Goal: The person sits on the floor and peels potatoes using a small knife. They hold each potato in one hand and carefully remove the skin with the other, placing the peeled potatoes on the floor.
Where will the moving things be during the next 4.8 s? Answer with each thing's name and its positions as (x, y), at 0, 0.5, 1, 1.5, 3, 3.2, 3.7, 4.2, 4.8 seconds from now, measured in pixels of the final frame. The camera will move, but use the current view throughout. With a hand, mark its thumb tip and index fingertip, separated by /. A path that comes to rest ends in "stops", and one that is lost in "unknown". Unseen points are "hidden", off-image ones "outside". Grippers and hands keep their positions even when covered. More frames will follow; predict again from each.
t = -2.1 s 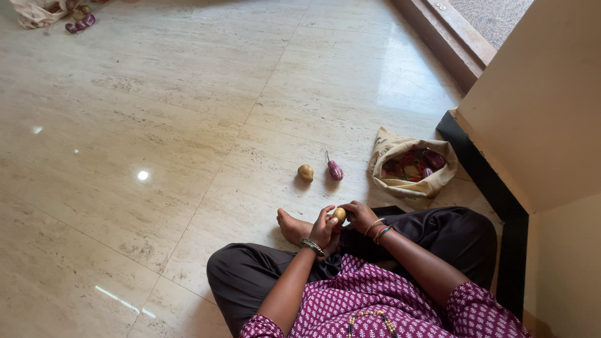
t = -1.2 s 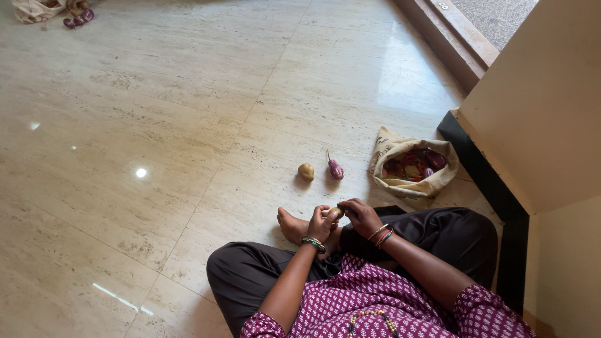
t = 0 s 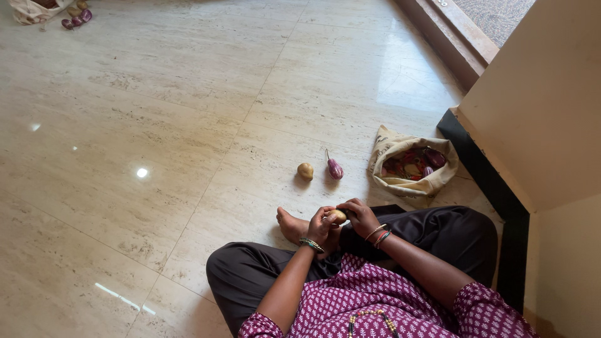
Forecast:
left hand: (335, 213)/(335, 206) (336, 213)/(332, 205) (330, 208)/(324, 202) (343, 223)/(336, 203) (345, 233)/(336, 202) (345, 230)/(332, 202) (342, 226)/(325, 200) (343, 233)/(329, 201) (332, 209)/(327, 200)
right hand: (348, 211)/(339, 206) (348, 213)/(341, 206) (344, 217)/(337, 209) (346, 212)/(341, 204) (349, 213)/(341, 205) (348, 215)/(340, 205) (346, 224)/(332, 221) (347, 212)/(336, 205) (343, 215)/(333, 208)

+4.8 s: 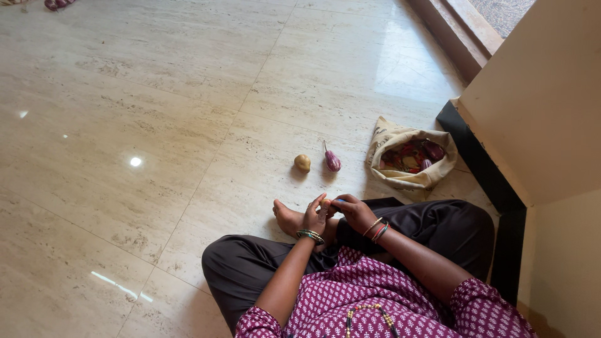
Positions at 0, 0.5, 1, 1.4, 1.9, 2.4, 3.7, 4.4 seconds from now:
left hand: (329, 201)/(324, 192) (309, 195)/(327, 200) (310, 195)/(278, 199) (308, 196)/(316, 190) (319, 205)/(326, 194) (324, 207)/(325, 189) (333, 215)/(319, 190) (336, 215)/(321, 189)
right hand: (340, 208)/(330, 200) (341, 220)/(326, 217) (338, 214)/(329, 211) (336, 212)/(328, 203) (339, 205)/(332, 197) (335, 211)/(330, 206) (342, 213)/(333, 209) (342, 203)/(334, 197)

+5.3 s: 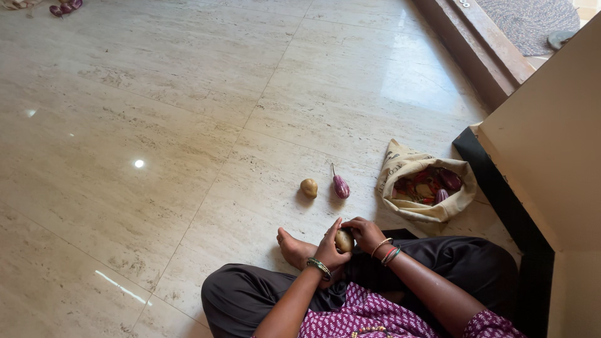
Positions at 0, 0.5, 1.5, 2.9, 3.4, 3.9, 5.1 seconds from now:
left hand: (349, 253)/(339, 216) (348, 244)/(325, 215) (346, 241)/(327, 214) (350, 245)/(331, 214) (348, 245)/(329, 213) (349, 245)/(329, 213) (351, 248)/(339, 220)
right hand: (352, 229)/(343, 225) (348, 234)/(339, 227) (343, 238)/(336, 229) (347, 238)/(337, 231) (348, 233)/(339, 227) (347, 234)/(339, 228) (351, 228)/(346, 221)

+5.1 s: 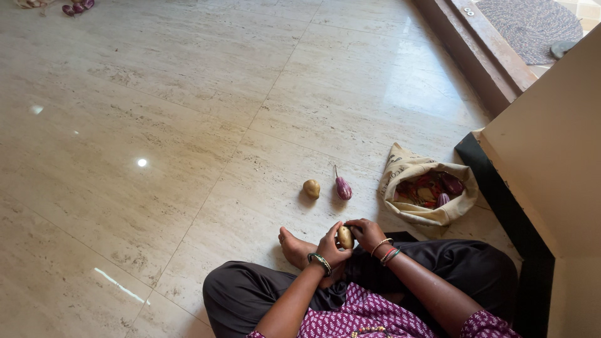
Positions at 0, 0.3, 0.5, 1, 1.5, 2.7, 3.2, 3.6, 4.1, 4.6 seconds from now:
yellow-brown potato: (345, 237) (340, 230) (335, 227) (343, 237) (340, 230) (341, 231) (339, 229) (342, 236) (336, 226) (344, 234)
left hand: (351, 248)/(340, 220) (349, 241)/(333, 219) (347, 236)/(329, 217) (350, 246)/(339, 223) (348, 240)/(331, 220) (352, 243)/(336, 219) (349, 242)/(334, 219) (348, 247)/(334, 217) (345, 234)/(326, 215) (350, 246)/(334, 215)

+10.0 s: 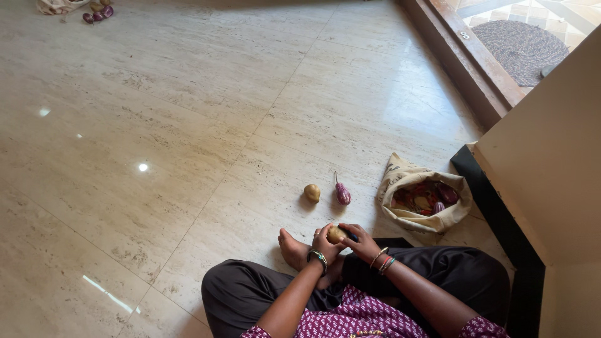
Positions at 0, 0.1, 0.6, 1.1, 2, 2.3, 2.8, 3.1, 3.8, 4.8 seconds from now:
yellow-brown potato: (335, 235) (336, 233) (339, 240) (341, 232) (346, 239) (342, 233) (334, 228) (336, 237) (345, 246) (337, 253)
small blue and black peeling tool: (350, 235) (350, 234) (348, 228) (352, 238) hidden hidden hidden hidden hidden (344, 250)
left hand: (348, 243)/(331, 224) (346, 241)/(330, 222) (349, 254)/(331, 222) (348, 241)/(324, 218) (350, 252)/(330, 219) (346, 245)/(325, 217) (341, 239)/(321, 216) (345, 245)/(329, 216) (349, 256)/(346, 229) (350, 260)/(338, 234)
right hand: (341, 239)/(340, 225) (340, 240)/(340, 224) (343, 236)/(340, 228) (349, 225)/(342, 223) (350, 226)/(342, 223) (347, 225)/(342, 220) (340, 239)/(335, 228) (337, 242)/(335, 237) (349, 222)/(343, 229) (354, 251)/(346, 243)

